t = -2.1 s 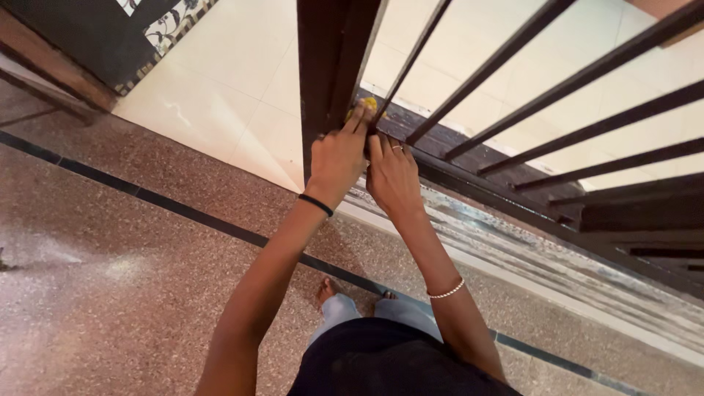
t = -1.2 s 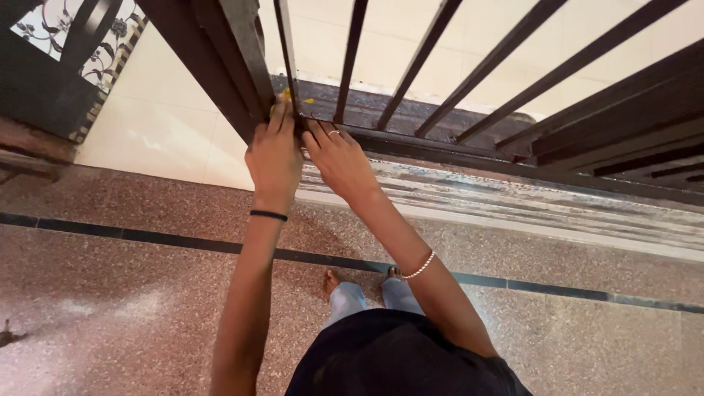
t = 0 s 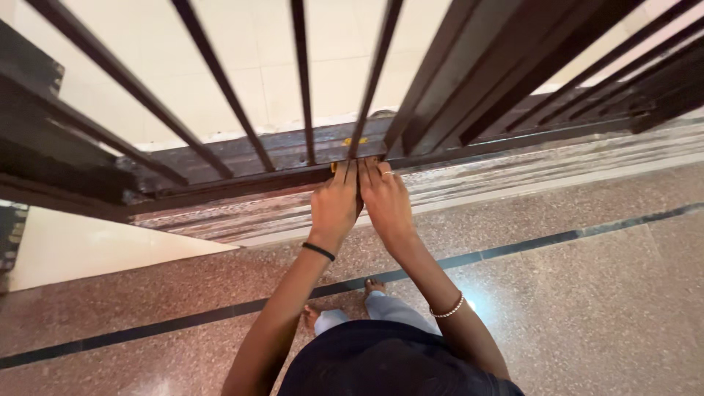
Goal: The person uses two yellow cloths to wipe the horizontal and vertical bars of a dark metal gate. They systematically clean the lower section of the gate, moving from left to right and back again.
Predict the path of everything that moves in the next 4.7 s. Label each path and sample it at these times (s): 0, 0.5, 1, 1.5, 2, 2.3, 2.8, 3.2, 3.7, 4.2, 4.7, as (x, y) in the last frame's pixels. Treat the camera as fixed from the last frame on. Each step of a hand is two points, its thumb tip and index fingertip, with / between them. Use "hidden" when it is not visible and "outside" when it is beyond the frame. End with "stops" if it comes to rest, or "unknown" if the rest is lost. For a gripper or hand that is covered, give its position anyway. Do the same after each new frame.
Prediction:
small yellow cloth: (334, 167) (348, 145) (287, 143) (283, 135) (279, 171) (275, 194) (311, 157) (362, 158) (345, 164) (326, 188) (394, 142)
larger yellow cloth: (356, 141) (369, 168) (310, 143) (307, 135) (361, 142) (386, 132) (369, 130) (437, 141) (361, 124) (492, 117) (552, 107)
left hand: (353, 187)/(350, 161) (354, 188)/(351, 164) (298, 192)/(292, 165) (279, 175)/(281, 154) (282, 177)/(275, 160) (278, 198)/(272, 183) (311, 164)/(306, 149) (362, 166)/(359, 154) (347, 174)/(344, 159) (330, 188)/(322, 174) (397, 142)/(392, 131)
right hand: (369, 186)/(364, 162) (378, 175)/(371, 161) (320, 184)/(309, 143) (318, 171)/(307, 138) (371, 151)/(370, 133) (388, 140)/(392, 123) (386, 160)/(379, 124) (444, 143)/(442, 133) (356, 156)/(369, 124) (483, 129)/(502, 105) (554, 116)/(554, 96)

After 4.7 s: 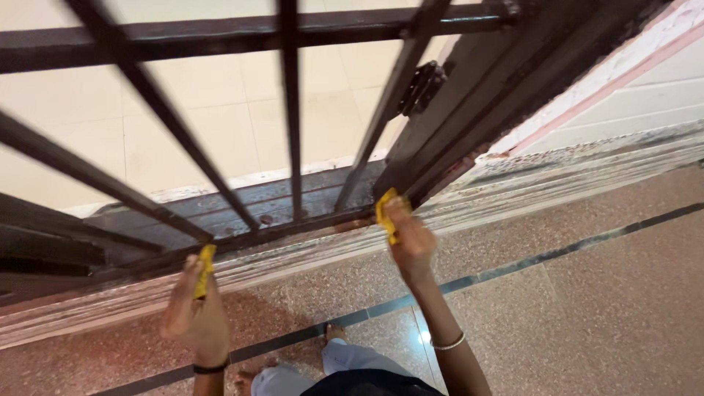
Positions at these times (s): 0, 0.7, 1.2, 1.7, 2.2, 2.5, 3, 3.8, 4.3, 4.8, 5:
small yellow cloth: (204, 271) (199, 254) (255, 210) (195, 257) (202, 226) (183, 224) (171, 214) (247, 211) (282, 209) (267, 203) (269, 212)
larger yellow cloth: (387, 213) (373, 204) (374, 170) (376, 216) (316, 188) (326, 176) (301, 204) (341, 190) (315, 194) (325, 177) (314, 194)
left hand: (211, 267)/(198, 261) (227, 269)/(207, 248) (277, 240)/(269, 231) (197, 268)/(185, 257) (213, 218)/(208, 200) (192, 178)/(205, 204) (176, 167)/(191, 180) (200, 244)/(196, 225) (286, 203)/(262, 171) (280, 162)/(270, 140) (277, 176)/(270, 167)
right hand: (393, 220)/(385, 205) (371, 221)/(379, 198) (375, 216)/(375, 192) (371, 225)/(376, 216) (317, 182)/(310, 171) (308, 160)/(323, 192) (292, 187)/(299, 212) (368, 192)/(349, 190) (305, 187)/(307, 183) (313, 151)/(319, 184) (309, 176)/(306, 197)

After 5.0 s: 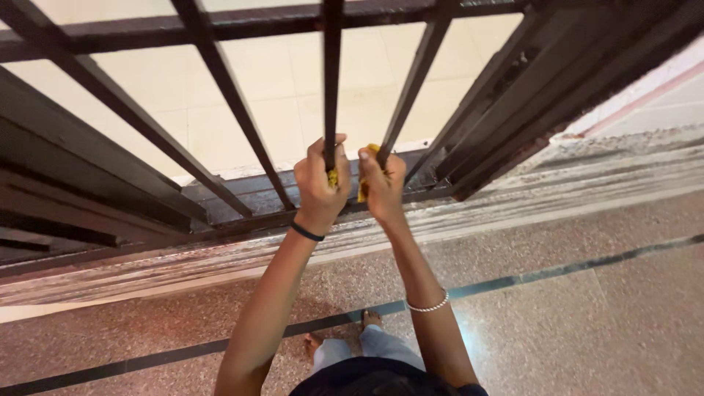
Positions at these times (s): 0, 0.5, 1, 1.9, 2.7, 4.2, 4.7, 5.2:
small yellow cloth: (332, 177) (322, 190) (325, 198) (328, 187) (293, 183) (274, 216) (227, 244) (262, 222)
larger yellow cloth: (368, 168) (365, 193) (412, 173) (399, 165) (404, 149) (374, 195) (325, 225) (318, 206)
left hand: (341, 146)/(337, 135) (334, 168)/(328, 163) (335, 175)/(328, 170) (339, 173)/(327, 166) (314, 140)/(306, 107) (287, 184)/(272, 160) (239, 211)/(191, 193) (260, 209)/(227, 179)
right hand: (365, 151)/(361, 172) (364, 185)/(374, 178) (407, 159)/(423, 147) (405, 151)/(392, 151) (395, 120)/(400, 105) (353, 166)/(358, 144) (311, 221)/(336, 193) (318, 181)/(323, 179)

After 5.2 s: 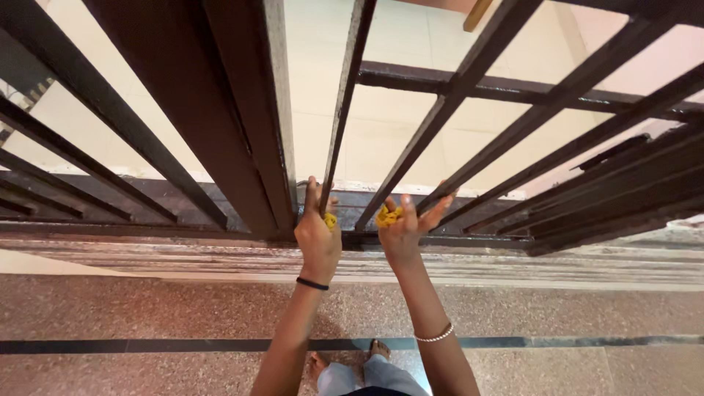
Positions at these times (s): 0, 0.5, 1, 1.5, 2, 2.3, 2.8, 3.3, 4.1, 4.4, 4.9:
small yellow cloth: (330, 221) (370, 280) (348, 254) (370, 224) (467, 247) (368, 233) (297, 231) (271, 194) (225, 178) (262, 227) (236, 217)
larger yellow cloth: (388, 217) (406, 261) (372, 252) (433, 239) (485, 242) (465, 250) (358, 265) (373, 238) (349, 243) (310, 256) (320, 216)
left hand: (329, 209)/(310, 174) (374, 275)/(373, 239) (356, 244)/(355, 237) (370, 235)/(370, 228) (452, 248)/(460, 233) (354, 264)/(371, 235) (301, 238)/(297, 235) (278, 204)/(267, 201) (231, 178)/(216, 166) (268, 232)/(254, 218) (255, 222)/(230, 192)
right hand: (390, 193)/(403, 193) (424, 273)/(409, 217) (366, 252)/(369, 237) (445, 239)/(443, 225) (492, 240)/(495, 222) (466, 246)/(467, 241) (368, 266)/(366, 250) (380, 247)/(382, 242) (365, 263)/(351, 247) (318, 271)/(320, 241) (314, 220)/(317, 198)

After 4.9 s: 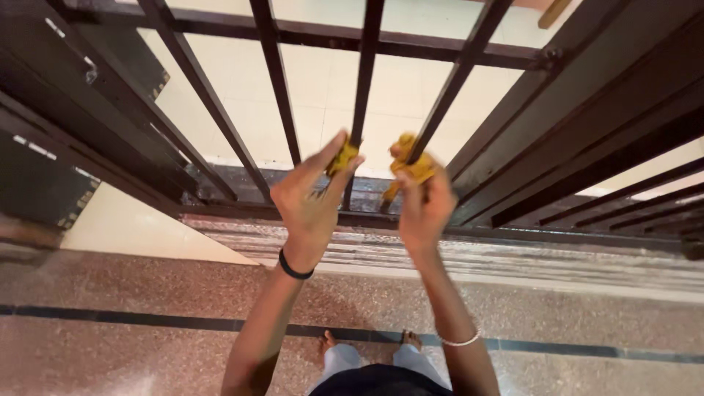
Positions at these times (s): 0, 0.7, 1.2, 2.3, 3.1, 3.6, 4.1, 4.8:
small yellow cloth: (343, 157) (341, 217) (350, 150) (326, 107) (250, 139) (291, 201) hidden hidden
larger yellow cloth: (409, 166) (450, 216) (409, 147) (402, 122) (357, 183) (321, 184) (373, 226) (309, 200)
left hand: (357, 164)/(341, 134) (349, 220)/(341, 204) (358, 158)/(339, 124) (339, 109)/(325, 82) (260, 138)/(234, 122) (290, 213)/(287, 207) (237, 208)/(231, 196) (227, 213)/(226, 203)
right hand: (403, 170)/(408, 149) (444, 223)/(453, 210) (405, 156)/(405, 136) (403, 131)/(412, 76) (344, 182)/(365, 141) (318, 189)/(323, 163) (377, 232)/(379, 225) (247, 209)/(256, 174)

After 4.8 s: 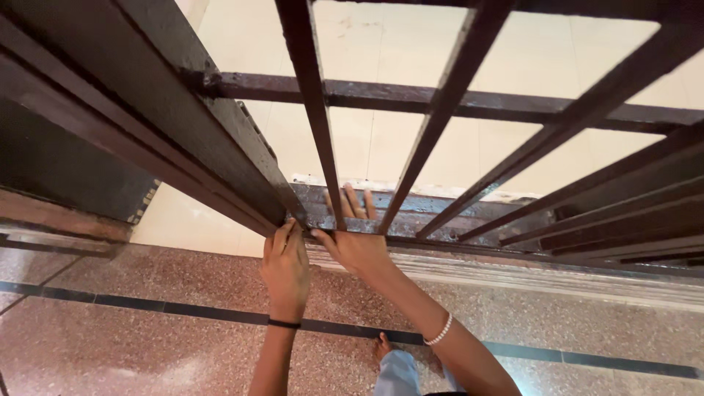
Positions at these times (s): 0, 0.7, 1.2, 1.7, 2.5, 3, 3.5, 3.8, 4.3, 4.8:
small yellow cloth: hidden hidden hidden (314, 247) (436, 238) (373, 217) (441, 216) (405, 257) (447, 221) (445, 228)
larger yellow cloth: (379, 224) (320, 198) (307, 202) (309, 216) (455, 223) (546, 273) (540, 280) (525, 265) (498, 238) (476, 224)
left hand: (299, 237)/(297, 226) (294, 237)/(293, 225) (300, 239)/(296, 233) (301, 247)/(295, 236) (425, 269)/(432, 253) (386, 252)/(368, 236) (447, 243)/(444, 226) (392, 270)/(400, 254) (447, 218)/(441, 210) (440, 239)/(436, 232)
right hand: (318, 233)/(327, 196) (318, 232)/(326, 211) (311, 259)/(325, 228) (321, 290)/(310, 249) (450, 275)/(447, 251) (549, 293)/(544, 282) (531, 291)/(531, 285) (505, 289)/(502, 277) (509, 233)/(510, 224) (480, 209)/(474, 206)

